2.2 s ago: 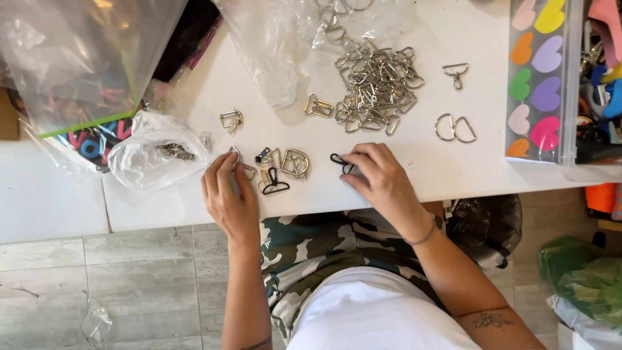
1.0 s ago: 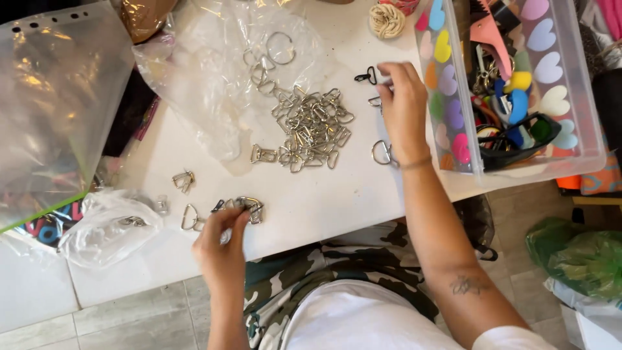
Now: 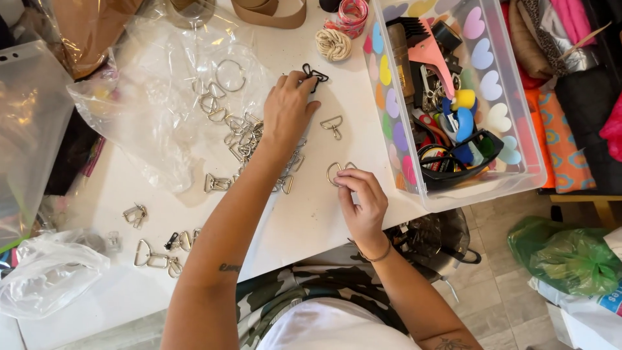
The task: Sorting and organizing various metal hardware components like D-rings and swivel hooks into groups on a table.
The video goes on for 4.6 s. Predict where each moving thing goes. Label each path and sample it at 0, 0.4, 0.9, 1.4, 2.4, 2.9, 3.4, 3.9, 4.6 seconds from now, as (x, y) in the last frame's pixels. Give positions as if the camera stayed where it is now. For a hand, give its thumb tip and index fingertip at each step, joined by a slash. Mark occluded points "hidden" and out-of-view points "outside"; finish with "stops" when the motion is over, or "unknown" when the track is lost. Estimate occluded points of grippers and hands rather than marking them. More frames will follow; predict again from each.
black swivel hook: (318, 77) (318, 90) stops
black swivel hook: (308, 75) (312, 99) (315, 99) (317, 112) (302, 100) stops
left hand: (315, 104)/(314, 82) (313, 111)/(310, 89) (305, 105)/(304, 86) (309, 117)/(303, 115) (293, 111)/(290, 110) (242, 207)/(242, 207) (137, 287)/(122, 267) (141, 285)/(137, 263) (206, 255)/(184, 234)
right hand: (342, 177)/(334, 179) (348, 173)/(342, 172) (348, 170)/(343, 170) (346, 170)/(341, 170) (347, 170)/(342, 171) (346, 173)/(341, 172) (311, 191)/(314, 183) (312, 190)/(314, 180) (308, 185)/(314, 175)

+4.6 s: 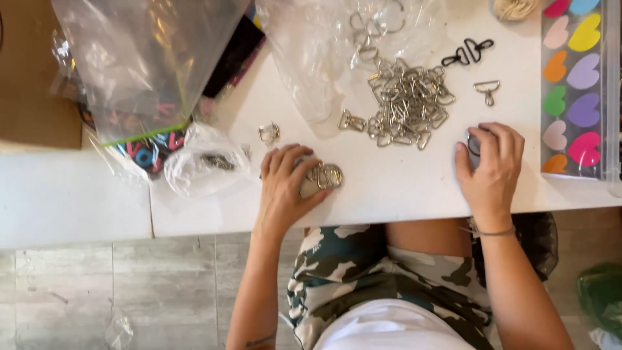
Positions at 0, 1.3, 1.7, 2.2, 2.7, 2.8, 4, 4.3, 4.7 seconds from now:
large rounded metal buckle: (329, 176) outside hidden hidden hidden hidden hidden hidden hidden
silver D-ring: hidden (326, 175) (326, 175) (319, 184) (324, 182) (324, 182) (375, 181) (473, 149) (478, 147)
thin silver D-ring: (267, 171) (267, 171) (267, 171) (267, 171) (267, 171) (267, 171) (369, 180) (484, 156) (490, 158)
rectangular metal slider buckle: (278, 184) (278, 184) (278, 184) (277, 180) (278, 179) (278, 181) (367, 183) (404, 177) (395, 183)
rectangular silver ring: hidden hidden hidden (339, 178) hidden hidden (373, 168) stops
left hand: (331, 188)/(318, 162) (413, 158)/(414, 148) (356, 209)/(345, 200) (286, 195)/(282, 188) (295, 192)/(288, 183) (288, 188)/(275, 176) (368, 190)/(366, 172) (406, 176)/(402, 159) (394, 180)/(385, 170)
right hand: (463, 140)/(472, 131) outside (430, 143)/(425, 136) (331, 183)/(334, 172) (327, 184)/(325, 175) (322, 183)/(321, 168) (386, 170)/(381, 164) (486, 150)/(485, 144) (490, 155)/(493, 148)

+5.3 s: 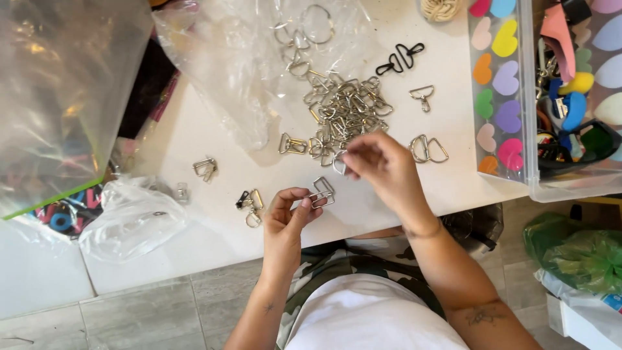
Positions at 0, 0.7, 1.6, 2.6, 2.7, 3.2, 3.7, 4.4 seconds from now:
thin silver D-ring: (340, 162) (294, 53) hidden hidden hidden hidden hidden hidden
rectangular metal slider buckle: (322, 199) (298, 223) (243, 172) (235, 186) (237, 189) (245, 164) stops
silver swivel hook: (289, 145) (289, 145) (289, 145) (289, 145) (289, 145) (294, 143) (310, 136) (433, 94)
left hand: (307, 200)/(307, 193) (278, 228)/(280, 221) (212, 198)/(205, 179) (207, 210)/(187, 187) (240, 200)/(216, 182) (237, 198)/(235, 187) (247, 196)/(241, 188) (409, 243)/(408, 239)
right hand: (346, 160)/(348, 148) (303, 57)/(298, 25) (238, 171)/(231, 165) (236, 195)/(235, 192) (241, 190)/(236, 189) (303, 150)/(305, 140) (317, 142)/(318, 135) (444, 101)/(451, 90)

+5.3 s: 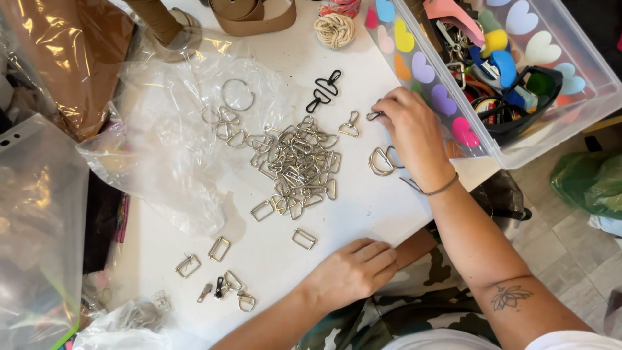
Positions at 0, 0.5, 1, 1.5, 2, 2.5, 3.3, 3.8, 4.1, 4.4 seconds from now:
rectangular silver ring: (304, 238) (304, 238) (304, 238) (300, 239) (259, 229) (232, 255) stops
rectangular silver ring: (262, 210) (262, 210) (262, 210) (262, 210) (251, 215) (217, 243) stops
silver swivel hook: (350, 124) (347, 130) (309, 228) (291, 272) stops
silver swivel hook: hidden hidden hidden hidden hidden hidden (277, 219) (284, 205) (249, 218) (244, 216)
left hand: (389, 263)/(393, 264) (381, 262)/(393, 267) (390, 261)/(388, 266) (352, 297)/(360, 275) (333, 306)/(361, 276) (344, 294)/(360, 276) (342, 297)/(359, 275) (341, 290)/(359, 275) stops
right hand: (383, 120)/(375, 110) (358, 129)/(343, 117) (317, 228)/(317, 225) (304, 248)/(291, 239) (280, 235)/(251, 235) (256, 227)/(238, 228) (292, 228)/(273, 228) (280, 208)/(276, 211) (251, 231)/(242, 225) (252, 223)/(235, 213)

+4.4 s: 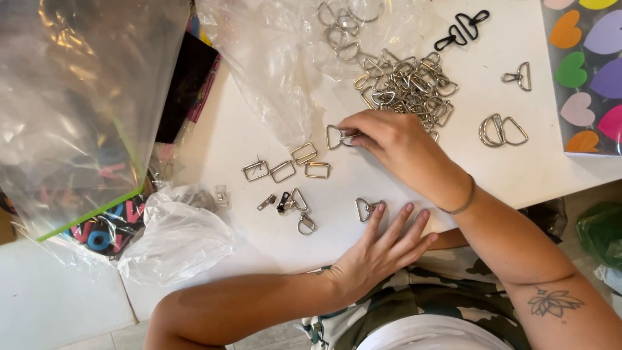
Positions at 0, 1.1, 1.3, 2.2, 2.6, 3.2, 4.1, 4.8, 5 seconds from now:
silver swivel hook: (338, 137) (376, 94) (365, 39) (340, 27) stops
silver swivel hook: hidden hidden hidden hidden hidden (392, 63) (360, 184) (372, 199) (372, 199)
left hand: (404, 250)/(438, 233) (399, 251)/(436, 237) (398, 254)/(437, 237) (390, 253)/(435, 235) (402, 258)/(436, 235) (401, 259)/(437, 236) (398, 253)/(437, 235) stops
right hand: (352, 145)/(342, 127) (371, 99)/(372, 86) (367, 46)/(367, 37) (379, 87)/(377, 95) (412, 74)/(427, 66) (369, 83)/(399, 64) (366, 187)/(366, 180) (407, 160)/(402, 141) (383, 154)/(378, 138)

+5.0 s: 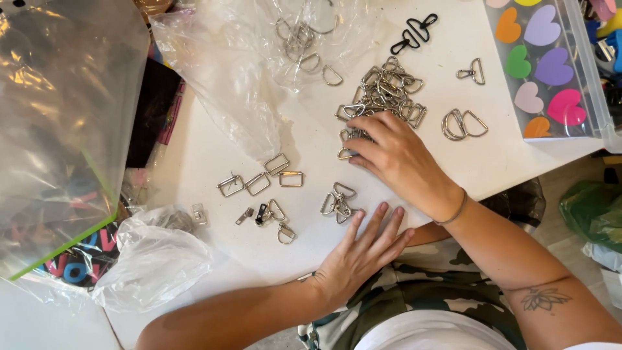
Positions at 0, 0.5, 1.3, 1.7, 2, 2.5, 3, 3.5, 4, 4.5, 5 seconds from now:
silver swivel hook: (348, 149) (339, 198) hidden hidden hidden hidden hidden hidden hidden hidden hidden
silver swivel hook: hidden hidden (344, 136) (336, 166) (332, 194) hidden hidden hidden hidden hidden hidden
silver swivel hook: hidden hidden hidden hidden (403, 135) (384, 151) (341, 191) (331, 202) stops
silver swivel hook: hidden hidden hidden hidden hidden hidden (388, 143) (388, 143) (394, 143) (377, 164) (348, 187)
rectangular metal slider buckle: hidden hidden hidden hidden hidden hidden (405, 134) (407, 134) (412, 142) (397, 177) (378, 153)
left hand: (380, 250)/(413, 228) (386, 246)/(422, 230) (378, 236)/(399, 206) (392, 254)/(417, 236) (388, 242)/(406, 220) (388, 242)/(391, 193) (392, 253)/(411, 232) (391, 233)/(385, 203) (398, 239)/(386, 202) (386, 238)/(405, 220) (388, 239)/(391, 200)
right hand: (354, 157)/(347, 142) (360, 165)/(355, 157) (349, 150)/(359, 135) (347, 168)/(349, 153) (353, 191)/(344, 178) (385, 164)/(387, 151) (362, 192)/(359, 186) (405, 151)/(417, 127) (407, 158)/(419, 150) (396, 178)/(398, 172) (386, 152)/(378, 147)

